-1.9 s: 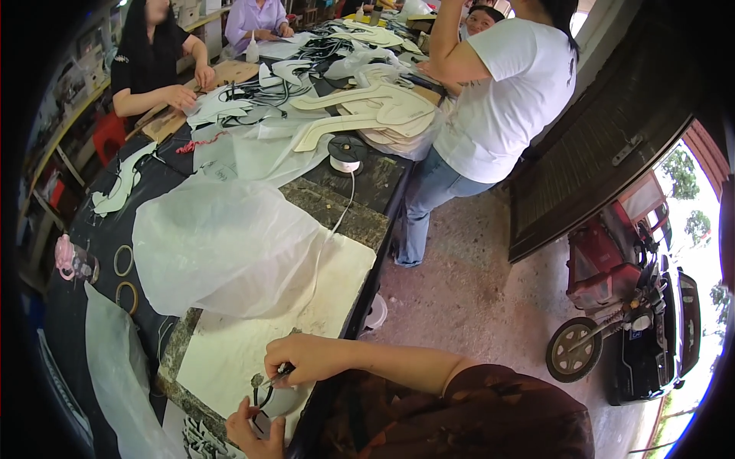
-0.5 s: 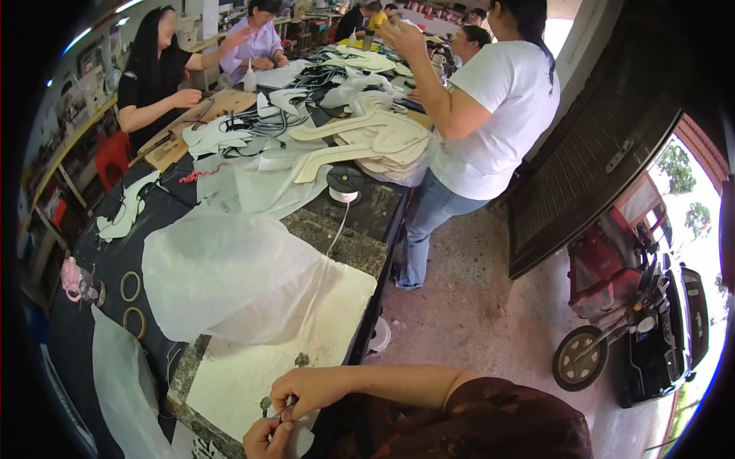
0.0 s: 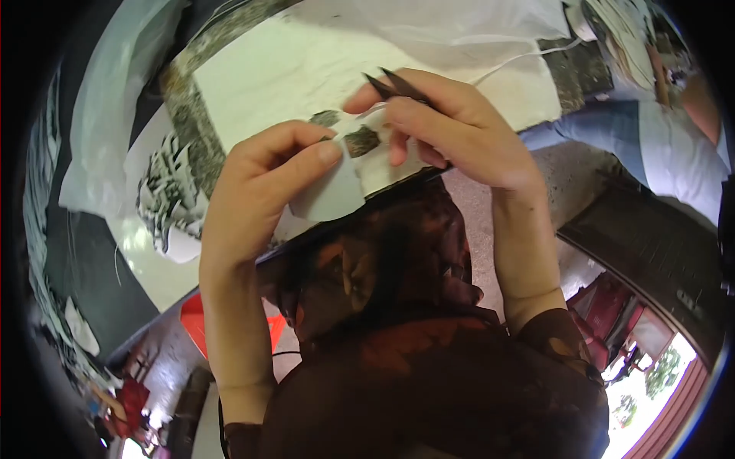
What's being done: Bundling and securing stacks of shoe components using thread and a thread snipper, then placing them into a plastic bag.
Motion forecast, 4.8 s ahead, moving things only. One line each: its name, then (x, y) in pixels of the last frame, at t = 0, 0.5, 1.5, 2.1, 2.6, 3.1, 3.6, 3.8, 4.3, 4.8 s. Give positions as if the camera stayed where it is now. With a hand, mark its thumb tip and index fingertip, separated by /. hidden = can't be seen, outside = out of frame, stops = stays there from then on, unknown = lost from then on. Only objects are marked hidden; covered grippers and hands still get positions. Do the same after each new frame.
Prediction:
black thread snipper: (399, 90) (342, 159) (300, 153) (315, 159) (266, 194) (364, 135) (367, 232) (365, 199) (401, 168) (302, 182)
pale shoe piece with black trim: (332, 187) (299, 205) (305, 209) (259, 251) (230, 250) (207, 250) (187, 250) stops
pale shoe piece with black trim: hidden hidden hidden (315, 175) (315, 175) (315, 175) (315, 175) (315, 175) (315, 175) (296, 195)
thin white tape strip: (488, 75) (447, 72) (415, 81) hidden hidden hidden (330, 216) (336, 216) (345, 170) (357, 120)
left hand: (335, 151)/(337, 153) (295, 168)/(304, 165) (291, 173)/(296, 156) (267, 238)/(256, 222) (199, 238)/(182, 226) (224, 250)/(193, 235) (318, 217)/(325, 215) (321, 224)/(323, 227) (307, 222)/(304, 205) (313, 234)/(304, 210)
right hand: (383, 118)/(357, 117) (354, 167)/(350, 153) (307, 140)/(316, 178) (292, 189)/(300, 185) (248, 216)/(252, 203) (333, 164)/(328, 163) (351, 251)/(332, 242) (346, 219)/(339, 196) (366, 185)/(369, 180) (294, 195)/(300, 182)

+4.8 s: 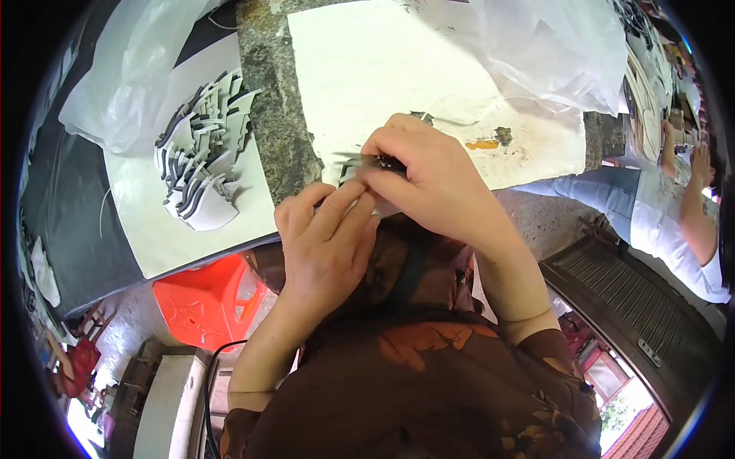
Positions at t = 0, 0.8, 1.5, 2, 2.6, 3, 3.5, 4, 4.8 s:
black thread snipper: (382, 163) (383, 154) (407, 149) (406, 148) (422, 130) (427, 132) (424, 139) (432, 156) (438, 156)
pale shoe piece with black trim: (354, 174) (359, 188) (374, 178) (375, 176) (384, 169) stops
thin white tape strip: (462, 123) (487, 118) (495, 112) (499, 110) (499, 104) (498, 103) (499, 105) (506, 109) (503, 104)
left hand: (367, 220)/(370, 192) (366, 216)/(372, 192) (367, 213)/(366, 179) (374, 211)/(363, 171) (380, 206)/(373, 166) (377, 204)/(373, 167) (374, 207)/(366, 171) stops
right hand: (371, 174)/(377, 162) (376, 161)/(385, 154) (400, 156)/(406, 146) (399, 154)/(407, 148) (412, 137)/(416, 134) (416, 138)/(421, 130) (420, 146)/(421, 131) (432, 159)/(421, 142) (412, 155)/(408, 145)

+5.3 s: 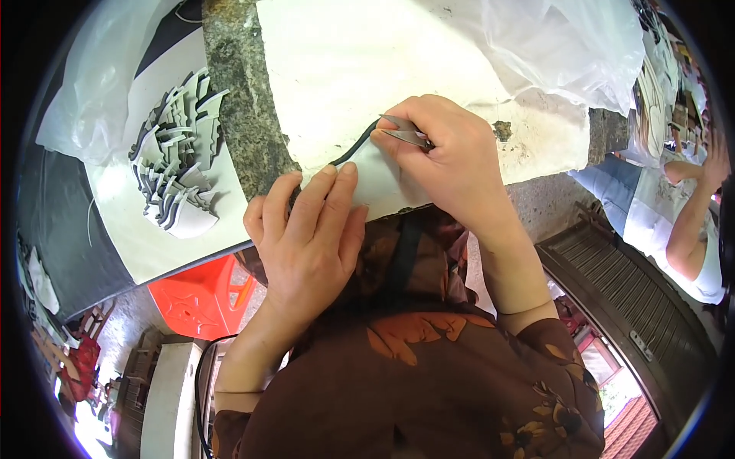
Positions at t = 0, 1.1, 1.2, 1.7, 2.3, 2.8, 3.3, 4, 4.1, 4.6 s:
black thread snipper: (410, 134) (401, 108) (399, 104) (426, 127) (444, 180) (481, 224) (456, 209) (360, 197) (360, 153) (402, 62)
pale shoe piece with black trim: (367, 170) (377, 164) (378, 163) (381, 189) (391, 237) (379, 259) (374, 260) (341, 254) (330, 256) (238, 261)
thin white tape strip: (505, 101) (513, 101) (517, 102) (513, 106) (413, 176) (415, 182) (385, 171) (532, 128) (499, 118) (498, 90)
left hand: (352, 208)/(349, 170) (352, 186)/(357, 155) (351, 184)/(354, 149) (360, 210)/(363, 185) (399, 209)/(389, 196) (398, 215)/(402, 201) (370, 214)/(376, 193) (321, 213)/(326, 191) (312, 211)/(318, 192) (248, 251)/(223, 233)
right hand: (385, 136)/(394, 125) (393, 117)/(408, 109) (395, 113)/(409, 105) (411, 157)/(412, 136) (418, 217)/(413, 198) (466, 231)/(451, 222) (431, 222)/(411, 195) (374, 197)/(366, 220) (377, 163)/(368, 166) (300, 252)/(268, 174)

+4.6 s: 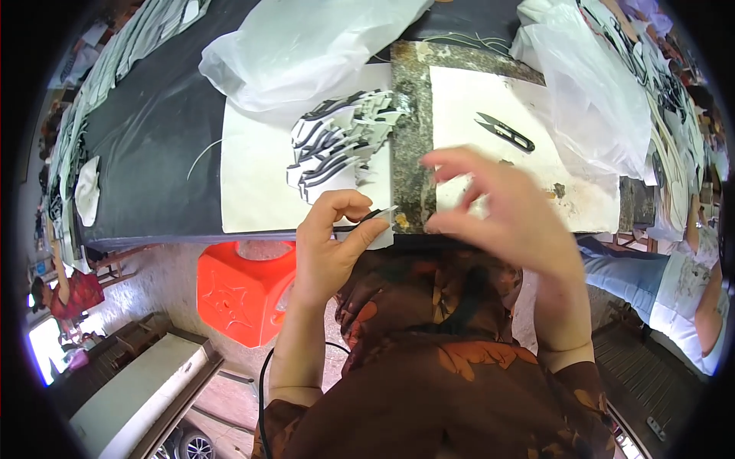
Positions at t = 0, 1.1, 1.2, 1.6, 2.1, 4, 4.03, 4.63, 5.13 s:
pale shoe piece with black trim: (370, 228) (342, 188) (343, 188) (348, 188) (344, 188) hidden hidden hidden hidden
stack of black-trimmed shoe pieces: (342, 138) (329, 146) (329, 147) (335, 151) (341, 156) (320, 193) (312, 194) (422, 170) (440, 161)
left hand: (382, 223)/(368, 202) (347, 203)/(303, 150) (346, 205)/(302, 153) (347, 210)/(310, 142) (345, 202)/(300, 134) (357, 215)/(284, 151) (354, 217)/(278, 155) (442, 206)/(394, 112) (408, 135)/(382, 91)
right hand: (445, 215)/(438, 163) (332, 145)/(328, 106) (334, 153)/(331, 116) (332, 127)/(335, 112) (319, 95)/(335, 102) (335, 212)/(313, 150) (335, 218)/(302, 155) (459, 189)/(415, 117) (470, 190)/(426, 106)

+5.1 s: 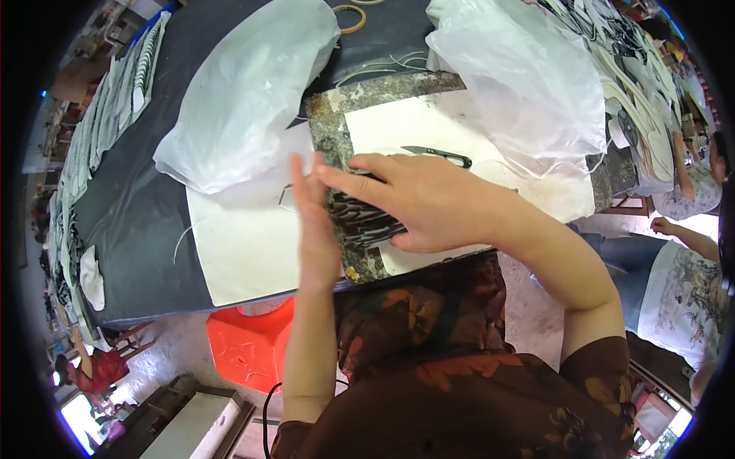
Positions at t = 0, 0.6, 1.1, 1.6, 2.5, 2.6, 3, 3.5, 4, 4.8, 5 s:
stack of black-trimmed shoe pieces: (365, 216) (379, 206) (382, 183) (395, 230) (415, 212) stops
short pale string: hidden (194, 229) (188, 233) (211, 207) (286, 138) (286, 137) (270, 164) (366, 135) (548, 205) (595, 240) (570, 238)
short pale string: (379, 69) (379, 69) (379, 69) (379, 69) (379, 69) (343, 85) (354, 57) (383, 153) (540, 160) (551, 219) (528, 218)
left hand: (317, 213)/(301, 160) (198, 236)/(189, 227) (183, 246)/(182, 248) (312, 194)/(340, 195) (277, 165)/(288, 161) (276, 170)/(286, 161) (261, 157)/(279, 148) (322, 130)/(352, 109) (465, 211)/(450, 217) (572, 183)/(562, 214) (545, 193)/(538, 211)
right hand: (404, 234)/(332, 174) (400, 227)/(321, 182) (400, 210)/(334, 128) (395, 252)/(372, 190) (375, 106)/(364, 93) (361, 88)/(354, 82) (354, 43)/(352, 47) (396, 147)/(384, 146) (572, 179)/(560, 175) (572, 224)/(582, 217) (546, 224)/(555, 212)

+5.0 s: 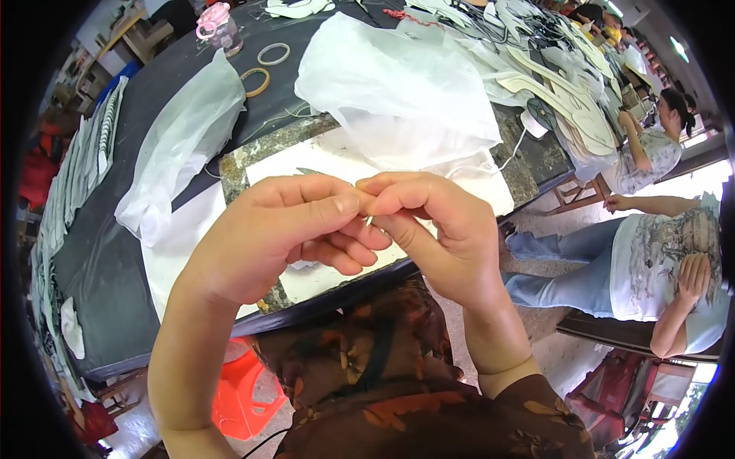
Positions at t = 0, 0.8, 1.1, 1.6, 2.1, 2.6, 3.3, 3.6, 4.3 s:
short pale string: (369, 220) (350, 221) (306, 193) (313, 286) (301, 282) (307, 283) (314, 271) (329, 262) (326, 262)
short pale string: (371, 219) (354, 224) (316, 224) (359, 265) (336, 281) (317, 295) (319, 270) (336, 267) (332, 262)
left hand: (349, 186)/(371, 208) (332, 216)/(323, 232) (294, 213)/(313, 217) (305, 280)/(297, 280) (294, 278)/(307, 293) (300, 286)/(312, 292) (312, 278)/(307, 274) (320, 272)/(328, 272) (308, 261)/(316, 268)
right hand: (380, 218)/(380, 204) (374, 224)/(358, 213) (323, 242)/(333, 240) (322, 284)/(315, 262) (311, 285)/(309, 278) (325, 290)/(321, 279) (325, 269)/(322, 264) (332, 262)/(338, 253) (341, 268)/(336, 252)

